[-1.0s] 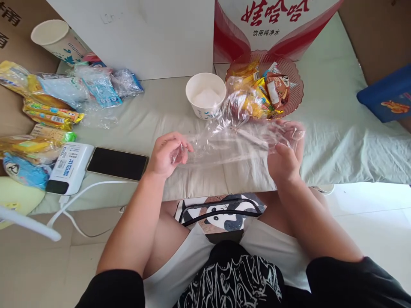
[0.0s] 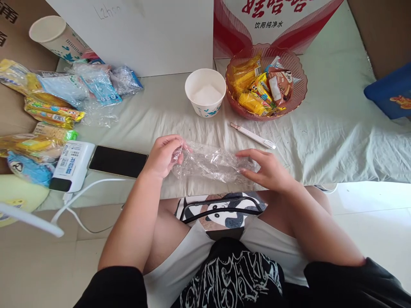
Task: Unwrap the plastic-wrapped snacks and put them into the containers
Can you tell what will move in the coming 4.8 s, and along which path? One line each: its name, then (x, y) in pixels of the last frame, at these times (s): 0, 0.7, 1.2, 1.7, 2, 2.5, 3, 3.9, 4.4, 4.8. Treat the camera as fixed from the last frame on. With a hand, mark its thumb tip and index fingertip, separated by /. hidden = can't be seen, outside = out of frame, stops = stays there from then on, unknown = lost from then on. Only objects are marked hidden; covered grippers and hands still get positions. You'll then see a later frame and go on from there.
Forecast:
clear plastic wrap sheet: (211, 163) (221, 159) (220, 171) (226, 164) (220, 160) (226, 172) (210, 197) (221, 173) (217, 169) (221, 152)
left hand: (185, 144)/(183, 150) (194, 148)/(190, 149) (188, 151)/(191, 147) (185, 139)/(181, 137) (167, 128)/(170, 136) (182, 148)/(179, 130) (196, 156)/(196, 133) (205, 158)/(204, 159) (207, 155)/(198, 158) (199, 147)/(184, 131)
right hand: (240, 167)/(235, 159) (256, 150)/(257, 136) (259, 145)/(264, 149) (274, 136)/(271, 134) (297, 128)/(268, 138) (287, 128)/(252, 132) (226, 188)/(218, 175) (239, 158)/(237, 162) (239, 149)/(240, 139) (241, 150)/(257, 125)

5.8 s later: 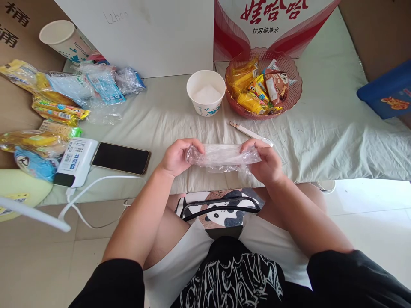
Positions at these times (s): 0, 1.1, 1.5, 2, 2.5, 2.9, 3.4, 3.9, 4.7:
clear plastic wrap sheet: (222, 157) (223, 152) (224, 153) (198, 95) hidden hidden hidden hidden hidden
clear plastic wrap sheet: (106, 99) (106, 99) (106, 99) (106, 99) (106, 99) (107, 101) (110, 109) (181, 124) (207, 142)
blue and brown snack packets: (107, 86) (107, 86) (107, 86) (107, 86) (107, 86) (110, 90) (112, 99) (196, 143) (209, 152)
left hand: (197, 142)/(198, 153) (221, 150)/(225, 152) (210, 143)/(209, 147) (182, 139)/(185, 146) (168, 141)/(171, 154) (190, 160)/(184, 163) (191, 160)/(187, 166) (174, 145)/(183, 131) (212, 141)/(209, 139)
right hand: (251, 142)/(243, 153) (230, 152)/(238, 152) (226, 157)/(237, 156) (203, 97)/(202, 98) (183, 85)/(184, 85) (101, 89)/(88, 71) (109, 104)/(96, 93) (184, 154)/(186, 140) (209, 176)/(205, 173)

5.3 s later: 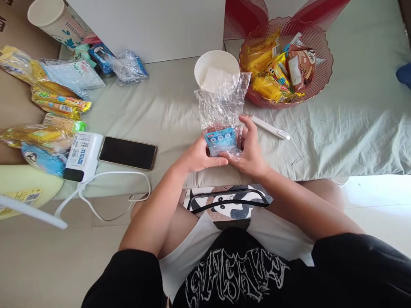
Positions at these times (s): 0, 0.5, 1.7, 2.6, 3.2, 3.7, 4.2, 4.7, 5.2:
clear plastic wrap sheet: (222, 115) (234, 136) (213, 125) (192, 112) (218, 132) (221, 139) (220, 138) (216, 153) (220, 160)
blue and brown snack packets: (222, 141) (227, 149) (210, 123) (188, 111) (214, 131) (226, 141) (224, 138) (221, 141) (220, 143)
white craft knife: (268, 127) (268, 127) (260, 122) (234, 146) (254, 124) stops
left hand: (229, 159)/(224, 129) (230, 158)/(227, 123) (214, 137)/(199, 121) (197, 124)/(169, 100) (213, 142)/(204, 122) (199, 128)/(197, 123) (181, 123)/(177, 121) (198, 135)/(197, 126) (202, 129)/(201, 137)
right hand: (215, 155)/(232, 117) (234, 144)/(233, 117) (260, 132)/(259, 118) (234, 149)/(233, 154) (258, 128)/(256, 122) (242, 141)/(235, 129) (281, 123)/(276, 121) (257, 140)/(252, 140) (243, 143)/(244, 139)

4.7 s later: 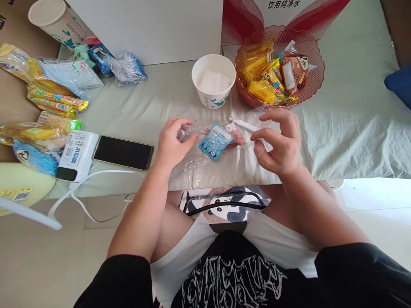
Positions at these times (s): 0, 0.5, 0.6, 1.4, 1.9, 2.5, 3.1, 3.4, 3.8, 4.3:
clear plastic wrap sheet: (212, 154) (216, 161) (217, 161) (212, 159) (213, 162) (223, 165) (220, 162) (221, 164) (220, 167) (221, 156)
blue and brown snack packets: (217, 142) (216, 145) (217, 146) (218, 159) (292, 72) (284, 74) (283, 74) (288, 75) stops
left hand: (194, 136)/(193, 127) (198, 130)/(197, 138) (201, 129)/(201, 137) (189, 122)/(185, 129) (190, 122)/(188, 130) (195, 121)/(191, 130) (195, 121)/(191, 130) (193, 122)/(191, 130) (192, 124)/(187, 133) (192, 128)/(184, 123)
right hand: (252, 142)/(247, 141) (238, 144)/(239, 140) (233, 145)/(237, 129) (224, 164)/(224, 156) (287, 78)/(306, 65) (284, 82)/(282, 61) (305, 72)/(286, 76) (279, 119)/(273, 101) (252, 128)/(252, 130) (264, 140)/(269, 118)

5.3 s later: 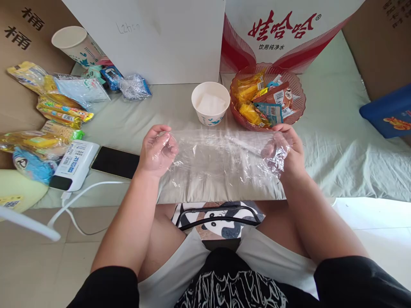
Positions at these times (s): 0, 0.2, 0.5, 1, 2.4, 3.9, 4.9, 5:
clear plastic wrap sheet: (222, 158) (224, 157) (220, 156) (248, 189) (228, 173) (219, 161) (225, 144) (230, 142)
left hand: (175, 134)/(168, 132) (172, 134)/(166, 134) (161, 127)/(164, 134) (190, 157)/(196, 139) (217, 163)/(217, 155) (212, 157)/(208, 152) (198, 144)/(189, 140) (205, 147)/(197, 142)
right hand: (270, 132)/(271, 131) (279, 132)/(277, 136) (285, 132)/(274, 146) (265, 135)/(246, 143) (230, 155)/(230, 152) (227, 157)/(232, 162) (237, 149)/(243, 148) (236, 150)/(244, 153)

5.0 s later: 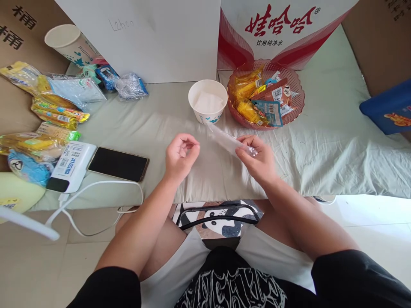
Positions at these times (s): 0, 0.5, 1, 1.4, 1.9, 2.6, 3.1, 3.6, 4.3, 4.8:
clear plastic wrap sheet: (228, 141) (221, 155) (214, 162) (206, 98) hidden hidden hidden hidden hidden hidden
white craft knife: (234, 148) (234, 148) (234, 148) (234, 148) (234, 148) (234, 148) (234, 148) (248, 145) (224, 149) (241, 146)
plastic-wrapped dark blue snack bundle: (132, 86) (132, 86) (132, 86) (132, 86) (132, 86) (149, 114) (221, 157) (208, 140) (200, 144) (191, 134)
left hand: (203, 146)/(195, 141) (218, 152)/(219, 156) (198, 142)/(199, 148) (178, 146)/(178, 156) (151, 149)/(153, 160) (124, 147)/(122, 162) (221, 183)/(218, 147) (206, 143)/(199, 125) (203, 153)/(199, 133) (192, 141)/(179, 123)
right hand: (235, 149)/(242, 151) (225, 156)/(233, 144) (219, 156)/(231, 159) (210, 98)/(210, 97) (181, 91)/(188, 94) (151, 125)/(143, 111) (208, 160)/(216, 151) (249, 150)/(247, 148) (233, 156)/(227, 160) (241, 150)/(237, 150)

